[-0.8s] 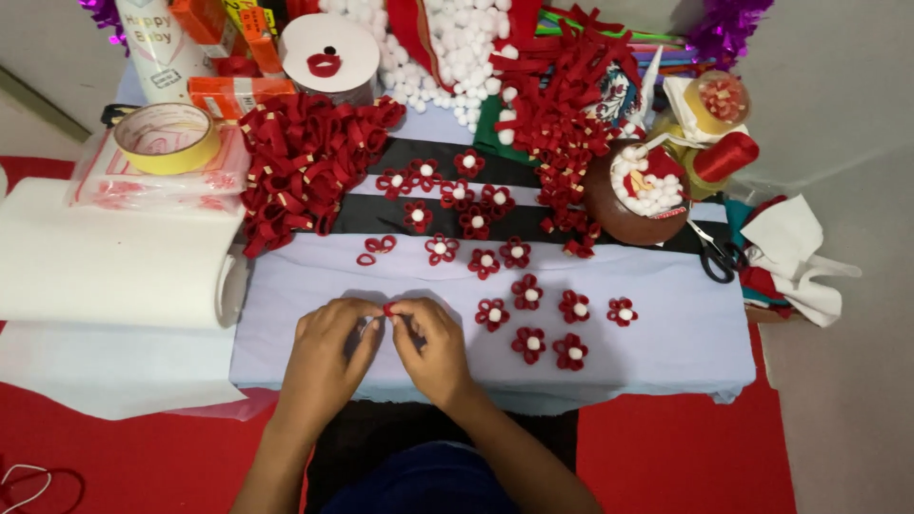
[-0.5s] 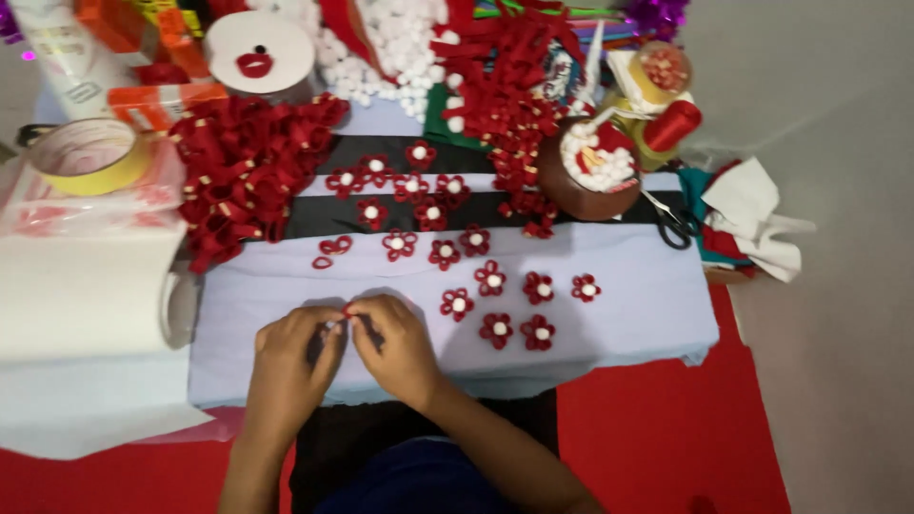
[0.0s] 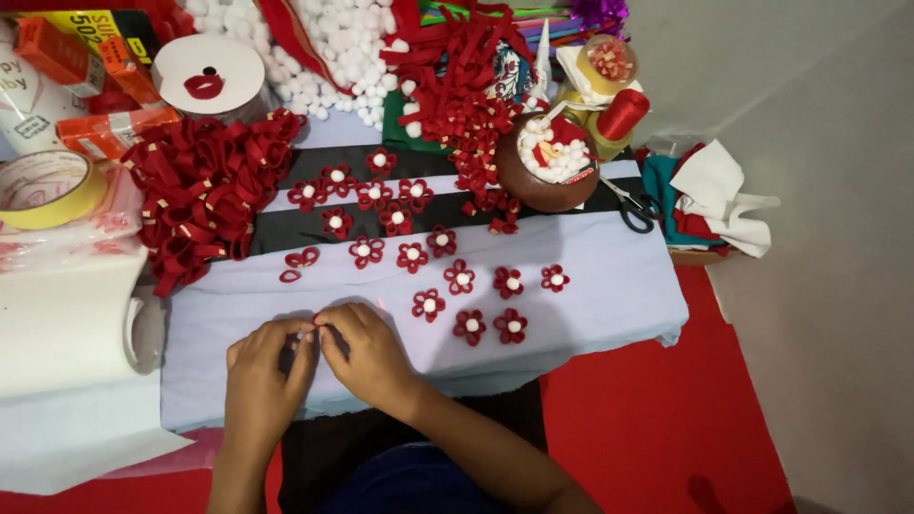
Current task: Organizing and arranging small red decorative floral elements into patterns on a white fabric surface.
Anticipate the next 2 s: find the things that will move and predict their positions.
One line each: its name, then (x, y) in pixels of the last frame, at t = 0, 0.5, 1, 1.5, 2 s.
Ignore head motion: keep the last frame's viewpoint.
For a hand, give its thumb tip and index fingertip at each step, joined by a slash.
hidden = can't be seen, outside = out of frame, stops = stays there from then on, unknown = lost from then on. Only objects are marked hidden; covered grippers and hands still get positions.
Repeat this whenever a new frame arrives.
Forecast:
small red fabric petal loop: (314, 320) (316, 320) (313, 324) (302, 299) (296, 294)
left hand: (311, 341)/(312, 333) (312, 339)/(313, 333) (317, 343)/(311, 321) (306, 309)/(299, 299) (301, 305)/(292, 296)

